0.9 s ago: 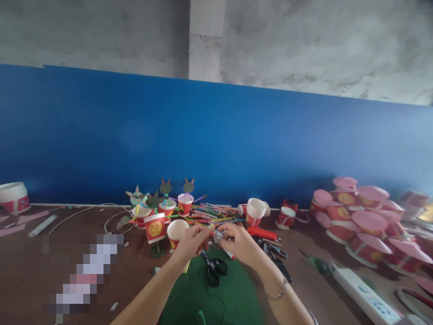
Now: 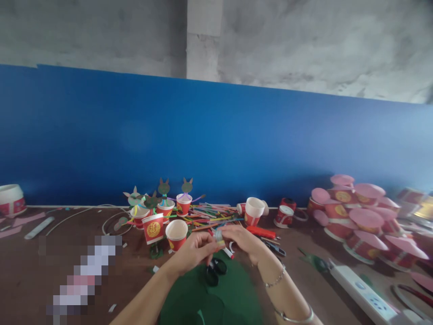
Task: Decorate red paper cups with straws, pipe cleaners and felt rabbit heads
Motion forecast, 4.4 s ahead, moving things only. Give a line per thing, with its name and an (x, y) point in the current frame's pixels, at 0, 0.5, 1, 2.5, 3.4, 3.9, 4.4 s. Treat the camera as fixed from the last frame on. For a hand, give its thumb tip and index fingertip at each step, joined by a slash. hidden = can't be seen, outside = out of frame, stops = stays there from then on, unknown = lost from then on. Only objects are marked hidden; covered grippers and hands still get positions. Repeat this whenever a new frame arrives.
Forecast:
small clear tape roll: (218, 235) (217, 238) (216, 235) (211, 235) (212, 237) (212, 242) (208, 248)
bundle of yellow, orange and white straws: (215, 244) (212, 252) (212, 252) (203, 240) (203, 238) stops
left hand: (222, 244)/(213, 253) (225, 251)/(216, 260) (225, 252)/(214, 263) (213, 232)/(210, 241) (210, 227)/(208, 236) (211, 228)/(206, 238) (209, 237)/(210, 239)
right hand: (221, 234)/(219, 242) (216, 237)/(210, 231) (214, 234)/(212, 224) (212, 231)/(211, 227) (213, 238)/(210, 229) (219, 239)/(214, 236) (213, 270)/(212, 257)

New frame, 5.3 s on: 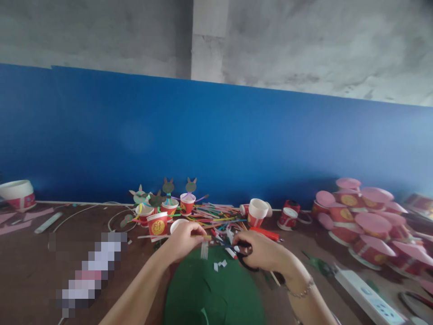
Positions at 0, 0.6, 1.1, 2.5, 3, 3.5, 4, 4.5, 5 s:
black-handled scissors: (235, 249) (230, 251) (233, 248) (226, 226) (230, 224) (229, 225) (221, 241) (222, 262) (227, 264)
small clear tape roll: (204, 251) (205, 256) (211, 266) stops
bundle of yellow, orange and white straws: (203, 237) (205, 240) (193, 237) (206, 253) (216, 250) (219, 251) (205, 235) (208, 238) (215, 245)
left hand: (208, 237)/(205, 240) (210, 240)/(208, 242) (208, 227)/(205, 228) (220, 230)/(211, 226) (224, 240)/(221, 243) (225, 246)/(223, 248) (208, 221)/(207, 221) (213, 227)/(207, 227) (217, 232)/(218, 227)
right hand: (250, 258)/(234, 248) (237, 260)/(226, 252) (239, 256)/(230, 246) (216, 227)/(223, 219) (221, 224)/(226, 217) (222, 225)/(225, 218) (220, 248)/(219, 235) (223, 251)/(220, 250) (223, 220)/(220, 226)

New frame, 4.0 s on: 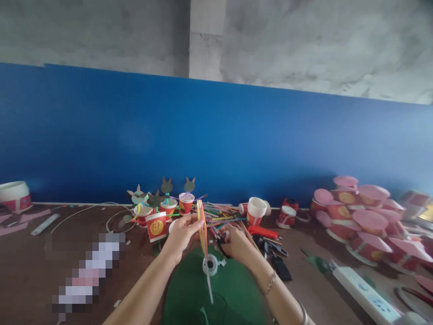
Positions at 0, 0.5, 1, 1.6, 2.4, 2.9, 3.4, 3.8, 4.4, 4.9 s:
black-handled scissors: (220, 240) (221, 262) stops
bundle of yellow, orange and white straws: (204, 235) (207, 237) (214, 245) (220, 242) (213, 238) (204, 226) (208, 229) (210, 231) (213, 240) (214, 253)
left hand: (207, 220)/(205, 221) (212, 226)/(206, 227) (215, 231)/(217, 226) (216, 233)/(219, 230) (215, 224)/(214, 235) (207, 217)/(209, 220) (213, 220)/(215, 227) (214, 222)/(218, 232) (219, 233)/(225, 246) (222, 261)/(227, 273)
right hand: (219, 247)/(218, 235) (222, 250)/(220, 250) (222, 219)/(219, 226) (221, 221)/(216, 227) (213, 232)/(206, 221) (214, 234)/(218, 229) (222, 219)/(220, 227) (220, 217)/(217, 234) (214, 228)/(213, 233) (208, 245)/(209, 250)

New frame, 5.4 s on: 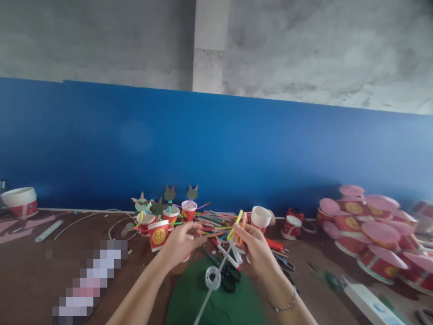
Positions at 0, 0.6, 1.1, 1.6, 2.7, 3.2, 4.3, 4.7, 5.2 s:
bundle of yellow, orange and white straws: (232, 242) (248, 228) (244, 242) (243, 243) (240, 245) (238, 253) stops
red paper cup with gold emblem: (183, 246) (188, 240) (203, 241) stops
left hand: (207, 238)/(203, 229) (190, 246)/(188, 211) (206, 251)/(204, 212) (206, 253)/(204, 213) (206, 253)/(205, 213) (208, 250)/(205, 211) stops
right hand: (234, 223)/(236, 235) (257, 221)/(256, 230) (239, 243)/(238, 245) (237, 244)/(236, 246) (234, 247)/(234, 250) (234, 253)/(233, 255) stops

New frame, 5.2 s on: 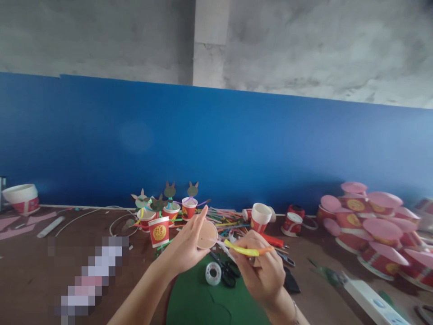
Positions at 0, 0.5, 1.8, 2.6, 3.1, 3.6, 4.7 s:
bundle of yellow, orange and white straws: (237, 249) (237, 249) (240, 226) (237, 230) hidden hidden hidden
red paper cup with gold emblem: (204, 236) (204, 237) (224, 249) (222, 243) (221, 245) stops
left hand: (208, 246)/(206, 207) (208, 246)/(206, 208) (237, 271)/(219, 216) (231, 262)/(224, 226) (227, 263)/(223, 226) (227, 268)/(225, 228) (229, 270)/(226, 229)
right hand: (235, 249)/(234, 251) (233, 249)/(232, 252) (230, 227)/(230, 233) (232, 224)/(228, 219) (226, 243)/(220, 238) (231, 243)/(222, 246) (227, 237)/(222, 248)

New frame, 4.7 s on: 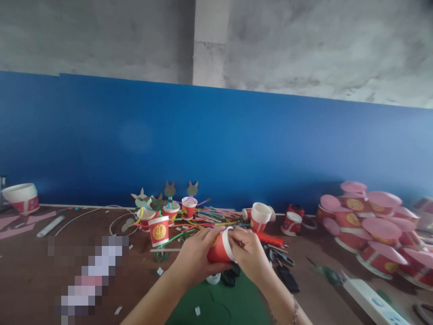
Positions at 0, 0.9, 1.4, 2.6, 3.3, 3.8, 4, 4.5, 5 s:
bundle of yellow, orange and white straws: hidden hidden hidden (219, 230) (225, 235) (227, 236) (231, 241) (233, 246) (233, 247)
red paper cup with gold emblem: (221, 246) (220, 249) (220, 247) (213, 240) (215, 233) (216, 235) (221, 243) (222, 247) (222, 248)
left hand: (228, 269)/(226, 229) (227, 274)/(227, 232) (226, 270)/(225, 231) (213, 248)/(214, 230) (213, 245)/(212, 219) (214, 249)/(214, 223) (217, 258)/(219, 229) (206, 248)/(220, 230) (205, 249)/(221, 230)
right hand: (227, 237)/(222, 248) (229, 250)/(220, 253) (226, 242)/(221, 249) (225, 247)/(223, 253) (226, 236)/(224, 234) (235, 228)/(232, 231) (251, 216)/(240, 213) (248, 215)/(246, 218) (250, 214)/(250, 224)

